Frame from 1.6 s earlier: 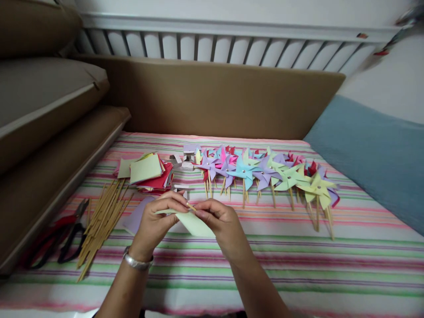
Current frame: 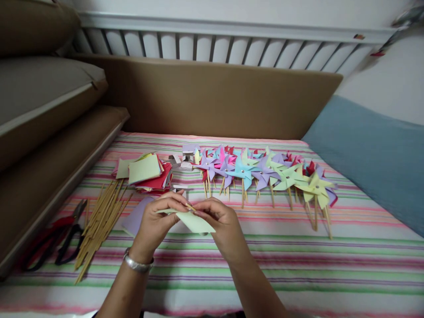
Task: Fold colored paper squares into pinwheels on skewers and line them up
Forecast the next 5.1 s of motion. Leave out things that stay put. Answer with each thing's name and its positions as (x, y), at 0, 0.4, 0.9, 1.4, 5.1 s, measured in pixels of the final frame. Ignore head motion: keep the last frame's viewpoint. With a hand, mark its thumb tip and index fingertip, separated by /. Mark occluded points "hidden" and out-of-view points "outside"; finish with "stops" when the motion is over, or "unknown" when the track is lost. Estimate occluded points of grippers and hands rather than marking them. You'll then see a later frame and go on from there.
light green paper pinwheel: (191, 220) (190, 219) (190, 218) (190, 217) (284, 173)
wooden skewer: (192, 209) (192, 209) (192, 209) (191, 208) (283, 202)
right hand: (194, 209)/(193, 209) (194, 210)/(191, 209) (195, 210)/(191, 208) (197, 210)/(191, 208) (278, 209)/(277, 205)

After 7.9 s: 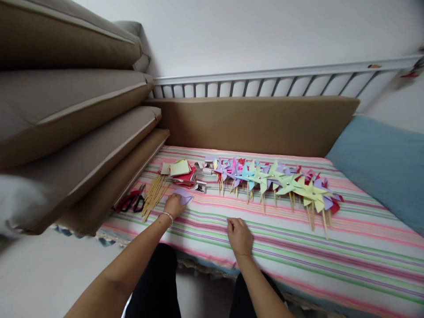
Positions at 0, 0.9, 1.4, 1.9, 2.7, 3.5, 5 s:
purple paper square: (183, 196) (177, 182) (207, 220) (207, 235) (200, 231) (203, 229) (213, 244)
left hand: (187, 205)/(183, 198) (177, 191)/(179, 186) (198, 221)/(200, 218) (201, 229)/(207, 223) (202, 227)/(201, 219) (209, 234)/(206, 223) (215, 250)/(215, 241)
right hand: (231, 222)/(228, 220) (232, 224)/(228, 222) (216, 226)/(217, 217) (219, 238)/(218, 223) (220, 268)/(210, 256) (211, 256)/(207, 255) (217, 244)/(227, 212)

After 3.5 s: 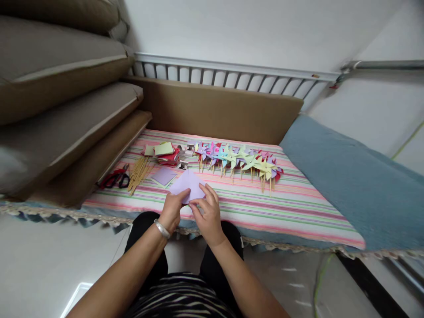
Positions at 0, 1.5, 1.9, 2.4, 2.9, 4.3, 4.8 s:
purple paper square: (187, 186) (195, 197) (196, 198) (190, 194) (190, 195) (196, 204) (196, 206)
left hand: (192, 189)/(190, 184) (196, 200)/(196, 195) (196, 199)/(195, 200) (189, 194)/(187, 193) (189, 194)/(187, 194) (198, 206)/(198, 205) (198, 211)/(199, 209)
right hand: (193, 203)/(190, 203) (197, 197)/(206, 176) (199, 196)/(208, 180) (205, 212)/(199, 207) (203, 210)/(197, 205) (200, 206)/(200, 205) (200, 207)/(199, 207)

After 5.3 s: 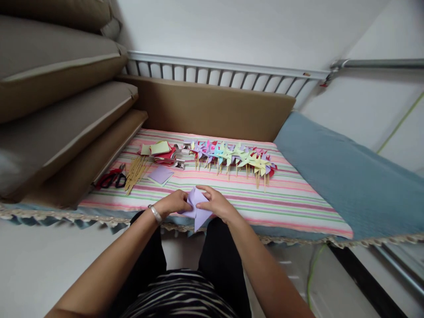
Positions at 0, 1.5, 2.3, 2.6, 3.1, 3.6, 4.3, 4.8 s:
purple paper square: (197, 207) (189, 196) (190, 197) (195, 201) (194, 200) (197, 204) (199, 200) (188, 194)
left hand: (191, 210)/(194, 209) (188, 195)/(184, 197) (190, 197)/(181, 200) (195, 201)/(193, 201) (196, 201)/(196, 202) (195, 208)/(193, 207) (200, 200)/(200, 199) (189, 193)/(185, 195)
right hand: (197, 207)/(195, 187) (201, 209)/(196, 206) (200, 206)/(195, 206) (198, 201)/(196, 202) (198, 202)/(198, 202) (201, 207)/(198, 188) (200, 198)/(203, 186) (205, 205)/(207, 190)

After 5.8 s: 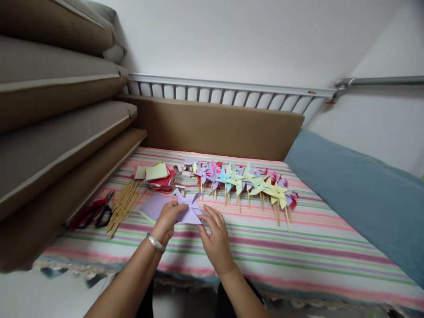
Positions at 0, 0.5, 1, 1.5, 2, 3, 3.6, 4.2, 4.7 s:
purple paper square: (189, 208) (184, 190) (186, 190) (188, 192) (189, 194) (190, 193) (182, 188) (151, 174) (165, 176)
left hand: (191, 205)/(189, 206) (184, 189)/(185, 188) (188, 189)/(189, 189) (189, 191)/(189, 190) (191, 191)/(191, 191) (192, 192)/(193, 190) (180, 187)/(181, 184) (152, 173)/(151, 169) (166, 176)/(166, 173)
right hand: (203, 224)/(198, 218) (191, 196)/(186, 196) (188, 194)/(189, 196) (191, 194)/(190, 197) (192, 196)/(192, 198) (190, 192)/(191, 192) (189, 192)/(191, 191) (178, 193)/(178, 194) unknown

